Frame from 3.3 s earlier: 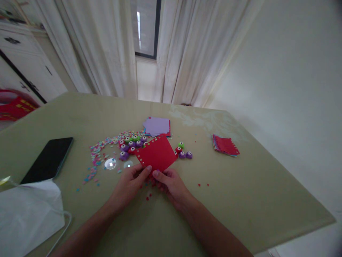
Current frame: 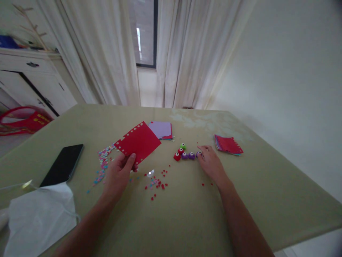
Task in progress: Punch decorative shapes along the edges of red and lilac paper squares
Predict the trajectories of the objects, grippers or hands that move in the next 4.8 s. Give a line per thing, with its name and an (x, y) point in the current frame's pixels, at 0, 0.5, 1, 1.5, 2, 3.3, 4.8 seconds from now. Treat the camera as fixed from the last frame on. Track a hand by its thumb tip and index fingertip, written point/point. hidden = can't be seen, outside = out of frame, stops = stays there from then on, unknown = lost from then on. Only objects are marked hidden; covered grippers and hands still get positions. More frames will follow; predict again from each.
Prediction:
red paper square: (138, 143) (109, 134) (122, 138) (140, 144) (148, 149) (155, 154) (157, 155)
red craft punch: (136, 153) (136, 153) (140, 163) (158, 165) (158, 166) hidden hidden
left hand: (137, 154)/(136, 159) (115, 148)/(114, 151) (125, 151)/(125, 157) (142, 158)/(140, 163) (148, 164)/(146, 169) (153, 168)/(152, 174) (153, 169)/(154, 173)
right hand: (199, 152)/(196, 146) (189, 153)/(185, 145) (143, 166)/(141, 163) (158, 163)/(156, 162) (162, 160)/(159, 167) (157, 164)/(158, 171) (155, 166)/(155, 170)

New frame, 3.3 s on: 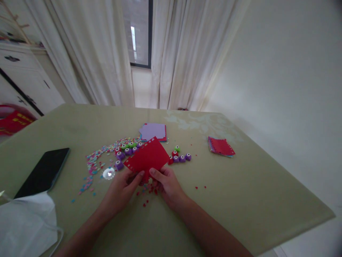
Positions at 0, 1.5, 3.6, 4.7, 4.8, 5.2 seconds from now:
red paper square: (148, 158) (150, 159) (104, 140) (132, 148) (138, 149) (137, 150)
green craft punch: (143, 151) (143, 151) (143, 151) (152, 166) stops
left hand: (146, 172)/(144, 179) (146, 174)/(147, 177) (111, 152)/(114, 155) (134, 161)/(134, 166) (139, 164)/(138, 167) (138, 163)/(136, 161)
right hand: (150, 169)/(151, 176) (148, 171)/(148, 175) (144, 172)/(144, 165) (148, 166)/(149, 163) (147, 171)/(147, 167) (146, 173)/(151, 164)

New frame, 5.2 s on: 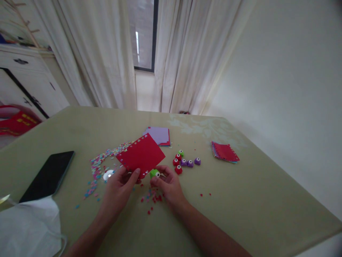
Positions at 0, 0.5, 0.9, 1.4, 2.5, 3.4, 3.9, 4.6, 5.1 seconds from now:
red paper square: (142, 155) (143, 156) (141, 155) (144, 157) (153, 163) (152, 163) (151, 162) (108, 144) (135, 153)
green craft punch: (154, 173) (156, 174) (154, 174) (155, 174) (155, 177) (156, 178) (155, 179) (169, 169) (169, 169)
purple craft punch: (123, 170) (123, 170) (123, 170) (123, 170) (123, 170) (123, 170) (123, 170) (123, 171) (154, 190)
left hand: (143, 169)/(140, 166) (145, 170)/(143, 169) (143, 170)/(141, 168) (145, 171)/(144, 170) (149, 176)/(149, 176) (149, 176)/(150, 177) (147, 174)/(148, 173) (115, 156)/(114, 157) (137, 167)/(135, 168)
right hand: (151, 178)/(155, 169) (150, 179)/(159, 170) (150, 182)/(160, 171) (150, 182)/(159, 167) (153, 176)/(154, 178) (153, 175)/(154, 177) (150, 182)/(151, 174) (127, 181)/(124, 167) (152, 193)/(153, 179)

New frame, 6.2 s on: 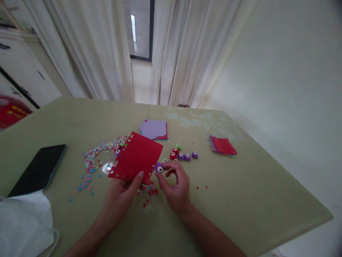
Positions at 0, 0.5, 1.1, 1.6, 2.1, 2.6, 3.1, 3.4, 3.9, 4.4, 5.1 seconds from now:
red paper square: (137, 158) (140, 163) (143, 163) (144, 161) (150, 158) (149, 159) (149, 159) (149, 159) (139, 153) (100, 139) (125, 145)
purple craft punch: (159, 168) (159, 167) (156, 175) (155, 175) (156, 175) (157, 175) (156, 176) (156, 176) (154, 179) (158, 173) (164, 167)
purple craft punch: (132, 151) (132, 151) (132, 151) (132, 151) (132, 151) (132, 151) (132, 151) (132, 151) (132, 151) (132, 151) (146, 186)
left hand: (145, 173)/(145, 179) (149, 175)/(150, 175) (146, 176)/(149, 174) (147, 173)/(149, 173) (146, 171)/(145, 177) (148, 175)/(148, 176) (149, 175)/(149, 176) (149, 175)/(149, 177) (142, 168)/(140, 174) (111, 152)/(112, 155) (130, 159)/(130, 165)
right hand: (159, 173)/(163, 166) (159, 171)/(162, 164) (152, 177)/(153, 174) (155, 173)/(153, 174) (154, 175)/(155, 175) (155, 173)/(156, 178) (155, 173)/(156, 181) (155, 173)/(157, 181) (148, 182)/(154, 175) (150, 172)/(146, 164) (142, 191)/(143, 176)

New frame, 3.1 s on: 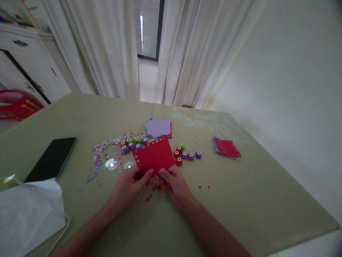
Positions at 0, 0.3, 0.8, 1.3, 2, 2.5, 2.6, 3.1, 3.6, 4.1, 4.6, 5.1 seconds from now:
red paper square: (154, 156) (154, 156) (145, 149) (109, 133) (132, 141) (144, 150) (144, 149) (146, 150) (150, 153) (152, 155) (153, 154) (136, 143)
purple craft punch: (161, 171) (161, 171) (159, 175) (163, 170) (168, 164) hidden hidden hidden hidden hidden hidden hidden
purple craft punch: (138, 147) (138, 147) (138, 147) (138, 147) (150, 181) (163, 167) (163, 167) (162, 168) (163, 166) (162, 169) (162, 169) (159, 172)
left hand: (153, 170)/(153, 172) (154, 171)/(153, 173) (147, 164)/(145, 169) (119, 146)/(120, 150) (136, 154)/(136, 160) (148, 164)/(146, 172) (148, 165)/(146, 173) (148, 165)/(146, 172) (150, 166)/(148, 172) (151, 168)/(150, 172) (152, 169)/(152, 172) (139, 158)/(139, 162)
right hand: (160, 169)/(160, 177) (160, 168)/(161, 177) (153, 177)/(159, 171) (154, 168)/(150, 161) (147, 186)/(148, 172) (154, 171)/(162, 164) (154, 171)/(162, 164) (152, 173)/(158, 162) (160, 166)/(160, 167) (161, 164)/(163, 171) (160, 165)/(160, 169) (154, 174)/(156, 172)

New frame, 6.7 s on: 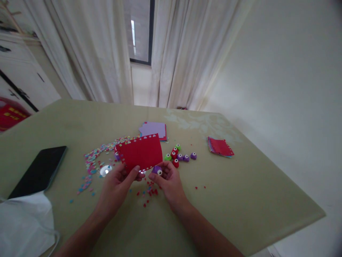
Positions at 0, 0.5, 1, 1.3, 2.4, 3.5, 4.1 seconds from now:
red paper square: (140, 153) (141, 153) (139, 152) (140, 153) (142, 154) (147, 158) (148, 159)
left hand: (142, 166)/(138, 166) (143, 167)/(139, 168) (142, 166)/(138, 167) (142, 166)/(139, 167) (144, 168)/(140, 169) (147, 171)/(145, 169) (148, 172)/(146, 171)
right hand: (148, 175)/(158, 168) (148, 177)/(158, 167) (147, 178)/(158, 169) (147, 178)/(157, 167) (147, 177)/(156, 166) (156, 168)/(157, 173) (154, 170)/(156, 173)

